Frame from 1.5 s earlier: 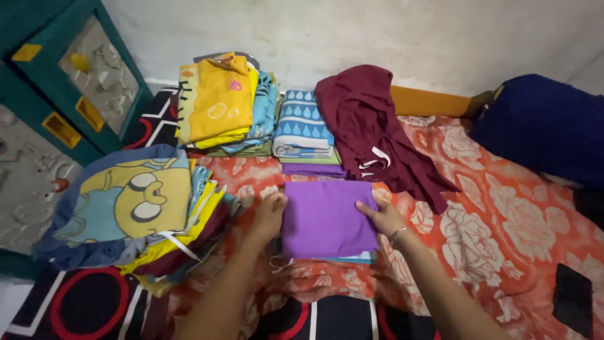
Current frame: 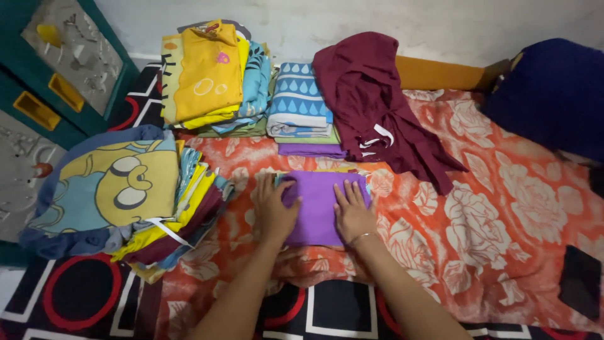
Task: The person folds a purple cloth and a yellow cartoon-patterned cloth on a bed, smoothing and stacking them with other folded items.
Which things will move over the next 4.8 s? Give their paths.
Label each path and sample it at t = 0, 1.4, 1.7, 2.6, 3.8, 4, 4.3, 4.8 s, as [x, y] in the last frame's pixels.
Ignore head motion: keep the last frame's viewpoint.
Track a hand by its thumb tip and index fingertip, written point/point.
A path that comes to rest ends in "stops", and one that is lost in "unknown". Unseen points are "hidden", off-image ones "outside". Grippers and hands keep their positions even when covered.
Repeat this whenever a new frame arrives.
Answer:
purple cloth: [321, 209] [330, 196] [336, 164] [327, 211] [326, 198] [353, 160] [344, 153] [384, 110]
left hand: [302, 199]/[293, 183] [303, 167]/[305, 162] [285, 138]/[306, 144] [320, 189]/[323, 173] [329, 186]/[313, 129] [348, 143]/[333, 121] [354, 100]/[343, 86] [327, 142]/[314, 127]
right hand: [335, 205]/[334, 186] [331, 180]/[331, 176] [359, 127]/[354, 112] [315, 194]/[312, 175] [331, 175]/[331, 159] [343, 134]/[336, 107] [369, 132]/[379, 111] [415, 63]/[421, 57]

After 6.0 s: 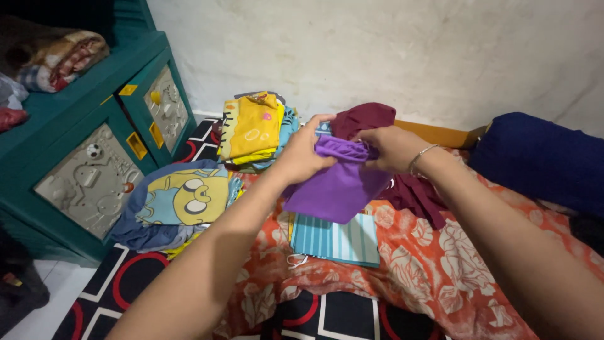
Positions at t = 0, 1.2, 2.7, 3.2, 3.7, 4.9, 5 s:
purple cloth: [338, 181] [342, 185] [347, 170] [348, 174] [346, 157] [333, 231] [332, 229]
left hand: [334, 162]/[336, 118] [335, 176]/[341, 126] [331, 168]/[331, 118] [334, 171]/[337, 119] [319, 144]/[297, 109] [306, 212]/[293, 205] [315, 205]/[304, 189]
right hand: [361, 169]/[356, 148] [349, 177]/[352, 168] [353, 143]/[355, 137] [356, 159]/[357, 144] [367, 146]/[369, 137] [363, 210]/[375, 198] [351, 205]/[356, 191]

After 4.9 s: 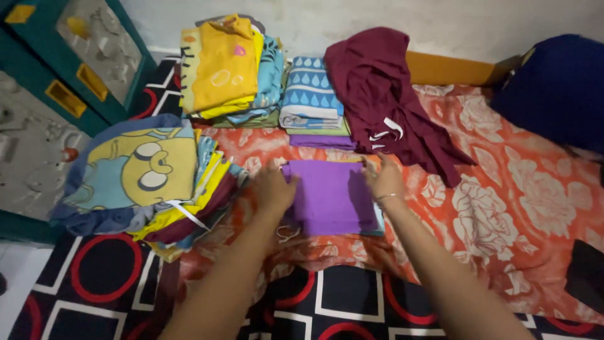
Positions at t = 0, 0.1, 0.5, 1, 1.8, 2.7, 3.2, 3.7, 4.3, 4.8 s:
purple cloth: [328, 196] [327, 195] [329, 197] [329, 197] [330, 197] [363, 157] [354, 168] [328, 204] stops
left hand: [295, 175]/[279, 168] [305, 167]/[291, 148] [308, 185]/[308, 167] [314, 192]/[308, 173] [310, 199]/[305, 177] [363, 117]/[370, 131] [319, 153]/[314, 140] [311, 171]/[314, 153] [312, 192]/[287, 170] [309, 186]/[293, 167]
right hand: [364, 168]/[378, 154] [349, 164]/[355, 146] [349, 186]/[351, 169] [352, 191]/[352, 174] [343, 196]/[355, 191] [407, 143]/[394, 147] [379, 161]/[385, 153] [338, 179]/[341, 166] [334, 194]/[339, 176] [338, 203]/[340, 181]

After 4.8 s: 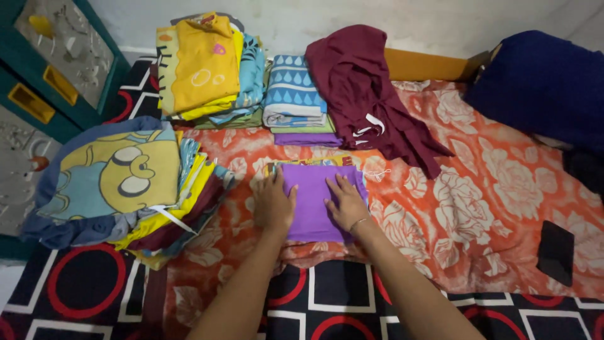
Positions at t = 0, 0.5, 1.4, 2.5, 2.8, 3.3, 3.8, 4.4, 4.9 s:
left hand: [296, 186]/[280, 168] [302, 191]/[282, 172] [311, 184]/[298, 182] [295, 166]/[289, 159] [312, 180]/[320, 159] [310, 191]/[316, 172] [307, 191]/[312, 173] [294, 180]/[285, 163] [300, 168]/[301, 167]
right hand: [325, 201]/[326, 179] [325, 206]/[325, 182] [343, 192]/[346, 173] [352, 178]/[367, 170] [321, 179]/[319, 164] [313, 195]/[313, 177] [327, 193]/[330, 174] stops

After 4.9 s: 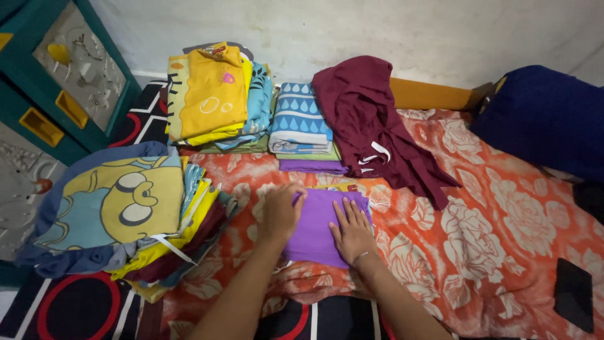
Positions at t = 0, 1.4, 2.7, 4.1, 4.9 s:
purple cloth: [321, 227] [326, 189] [323, 223] [321, 213] [330, 224]
left hand: [305, 195]/[306, 194] [275, 164]/[288, 177] [316, 213]/[320, 197] [298, 205]/[279, 196] [330, 210]/[332, 190]
right hand: [331, 224]/[333, 204] [367, 159]/[361, 155] [330, 215]/[325, 198] [347, 206]/[367, 190] [326, 221]/[325, 201]

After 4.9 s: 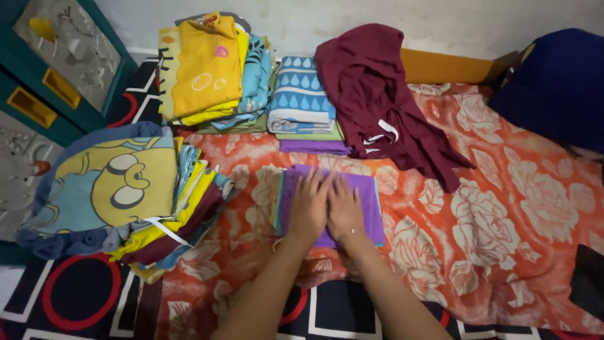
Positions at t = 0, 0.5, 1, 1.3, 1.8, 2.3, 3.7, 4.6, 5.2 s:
purple cloth: [330, 207] [333, 207] [332, 204] [325, 237] [322, 236] stops
stack of blue striped and yellow SpongeBob cloths: [327, 207] [327, 207] [374, 172] [331, 197] [329, 199] [324, 202] stops
yellow and light blue cartoon cloth: [109, 186] [109, 186] [109, 186] [109, 186] [109, 186] [109, 186] [155, 113] [384, 123] [399, 117]
left hand: [330, 192]/[332, 172] [331, 206]/[329, 184] [345, 102]/[343, 129] [299, 189]/[270, 180] [288, 181]/[274, 165] [292, 181]/[284, 160] outside/[189, 64] [343, 76]/[340, 86] [348, 162]/[332, 153]
right hand: [326, 204]/[326, 183] [353, 208]/[366, 201] [319, 167]/[331, 124] [332, 180]/[345, 175] [350, 195]/[389, 176] [309, 182]/[321, 166] [138, 85]/[169, 81] [401, 99]/[417, 76] [432, 76]/[435, 75]

